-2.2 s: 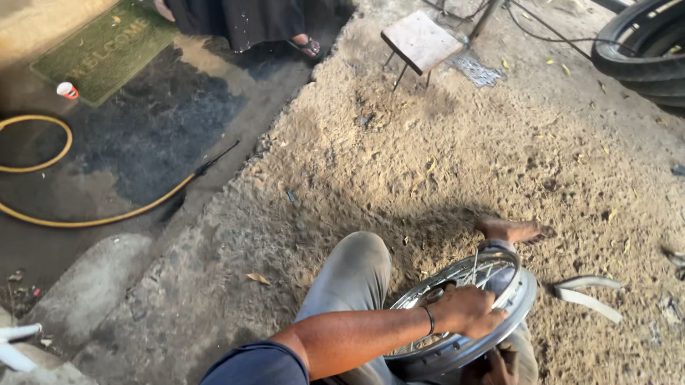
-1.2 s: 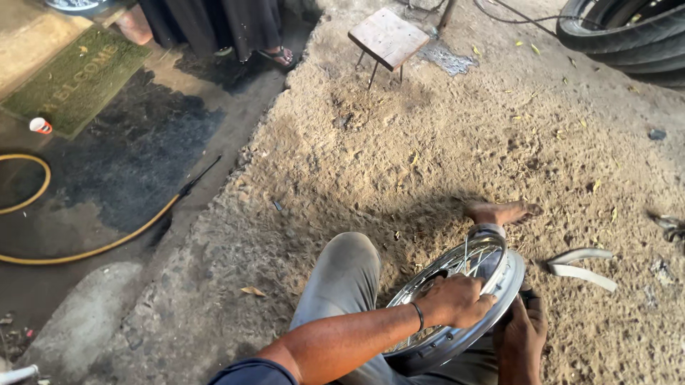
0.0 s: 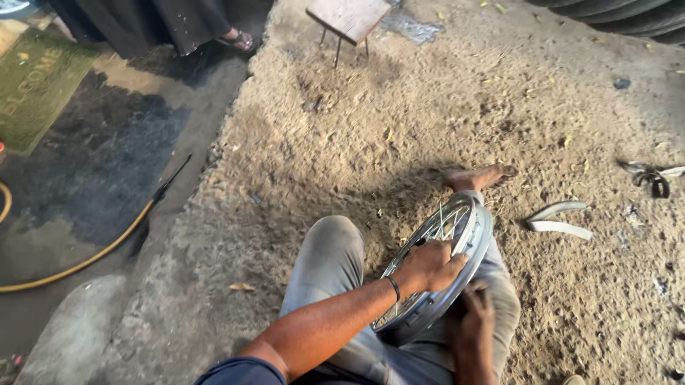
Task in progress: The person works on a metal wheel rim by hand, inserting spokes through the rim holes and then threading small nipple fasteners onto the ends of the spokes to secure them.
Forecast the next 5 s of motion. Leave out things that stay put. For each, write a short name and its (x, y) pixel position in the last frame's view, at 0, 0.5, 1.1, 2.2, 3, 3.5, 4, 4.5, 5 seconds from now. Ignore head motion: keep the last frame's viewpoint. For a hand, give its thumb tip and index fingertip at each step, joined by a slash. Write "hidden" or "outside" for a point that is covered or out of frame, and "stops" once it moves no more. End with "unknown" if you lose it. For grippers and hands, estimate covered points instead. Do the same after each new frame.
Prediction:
left hand: (466, 259)/(452, 259) (462, 259)/(457, 251) (460, 256)/(463, 246) (463, 251)/(452, 249) (463, 256)/(453, 254) (461, 258)/(466, 252) (464, 259)/(462, 251) (466, 261)/(464, 254) (457, 243)/(454, 249)
right hand: (465, 284)/(464, 273) (519, 275)/(516, 265) (467, 262)/(476, 255) (464, 270)/(475, 256) (468, 265)/(474, 255) (467, 266)/(477, 259) (473, 267)/(477, 258) (473, 264)/(476, 255) (473, 261)/(479, 253)

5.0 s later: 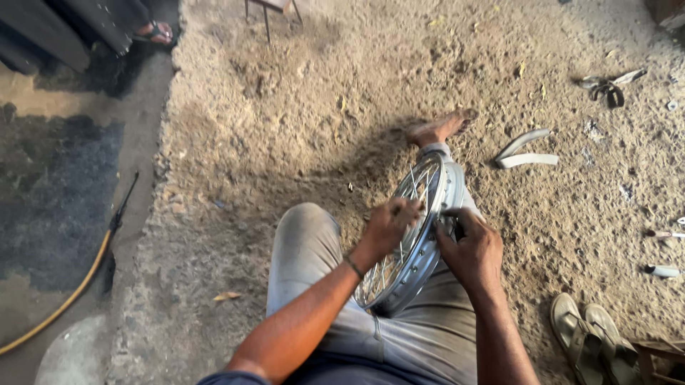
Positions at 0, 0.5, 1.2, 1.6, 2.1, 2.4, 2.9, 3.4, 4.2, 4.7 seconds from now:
metal spoked wheel rim: (413, 235) (414, 232) (430, 218) (425, 227) (431, 227) (444, 226) (410, 243) (402, 245) (396, 249) (395, 252)
left hand: (421, 208)/(420, 213) (425, 248)/(428, 214) (377, 214)/(382, 201) (363, 176)/(366, 187) (373, 196)/(373, 204) (428, 252)/(424, 247) (417, 232)/(414, 236) (419, 215)/(407, 225) (428, 221)/(413, 231) (429, 222)/(412, 231)
right hand: (438, 223)/(443, 214) (440, 224)/(441, 215) (434, 230)/(454, 225) (450, 219)/(457, 221) (455, 222)/(462, 223) (462, 245)/(461, 238) (439, 238)/(430, 239) (449, 224)/(436, 228) (436, 252)/(437, 246) (437, 253)/(443, 245)

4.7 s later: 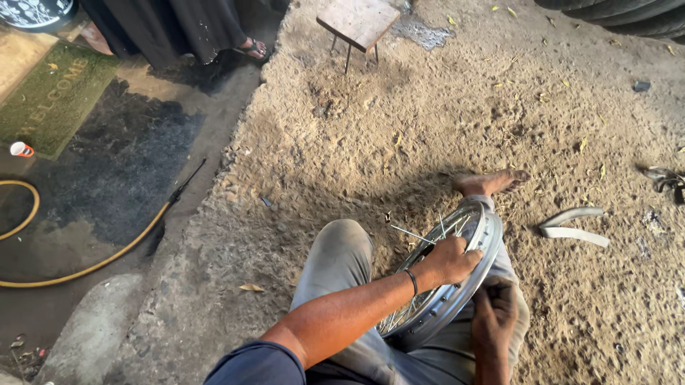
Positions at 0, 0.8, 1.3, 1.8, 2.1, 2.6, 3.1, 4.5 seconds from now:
left hand: (481, 254)/(461, 260) (483, 256)/(470, 263) (486, 255)/(471, 266) (487, 258)/(471, 267) (482, 270)/(467, 267) (487, 267)/(465, 278) (487, 275)/(468, 289) (483, 262)/(464, 272)
right hand: (484, 286)/(491, 280) (546, 246)/(512, 238) (516, 256)/(520, 249) (502, 283)/(499, 278) (484, 300)/(486, 291) (491, 296)/(497, 289) (518, 242)/(516, 235) (486, 294)/(485, 286)

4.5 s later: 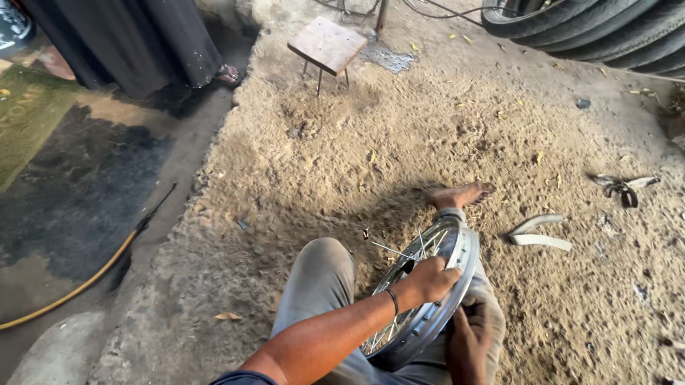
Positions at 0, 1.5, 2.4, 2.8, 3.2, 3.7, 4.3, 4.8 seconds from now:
left hand: (462, 275)/(445, 286) (464, 264)/(463, 258) (463, 264)/(463, 255) (459, 266)/(462, 260) (462, 265)/(462, 256) (463, 268)/(465, 258) (457, 269)/(460, 260) (459, 271)/(465, 264)
right hand: (466, 306)/(465, 298) (420, 338)/(416, 327) (419, 338)/(414, 331) (416, 338)/(412, 329) (416, 336)/(412, 328) (459, 304)/(469, 302) (465, 267)/(471, 261) (462, 264)/(470, 258)

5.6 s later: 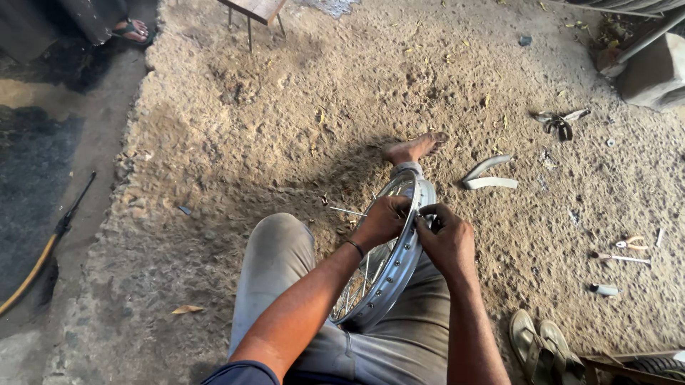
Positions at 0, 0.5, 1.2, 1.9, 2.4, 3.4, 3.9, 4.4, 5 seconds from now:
metal spoked wheel rim: (383, 250) (381, 246) (386, 248) (389, 252) (411, 229) (416, 249) (399, 251) stops
left hand: (412, 221)/(416, 213) (412, 223)/(416, 215) (414, 223)/(417, 214) (412, 215)/(416, 210) (360, 173)/(357, 188) (432, 236)/(420, 222) (427, 233)/(408, 244) (425, 226)/(407, 235) (425, 229)/(408, 237)
right hand: (418, 221)/(421, 216) (417, 220)/(420, 210) (424, 219)/(427, 213) (432, 208)/(438, 202) (446, 203)/(452, 203) (466, 252)/(457, 254) (444, 254)/(441, 245) (440, 245)/(439, 238) (441, 248)/(435, 243)

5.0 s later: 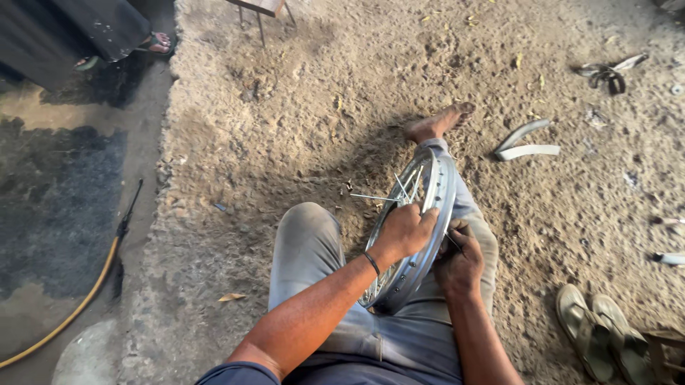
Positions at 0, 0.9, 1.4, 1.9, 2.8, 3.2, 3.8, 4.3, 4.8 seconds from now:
left hand: (437, 212)/(422, 221) (434, 215)/(423, 230) (437, 213)/(426, 226) (438, 216)/(426, 230) (441, 214)/(428, 224) (439, 215)/(431, 223) (443, 227)/(426, 247) (437, 222)/(427, 234) (438, 225)/(429, 232)
right hand: (456, 231)/(450, 225) (444, 208)/(445, 205) (446, 239)/(440, 228) (472, 228)/(454, 220) (452, 226)/(456, 230) (450, 239)/(450, 233) (453, 181)/(440, 177) (451, 221)/(453, 220) (459, 246)/(443, 243)

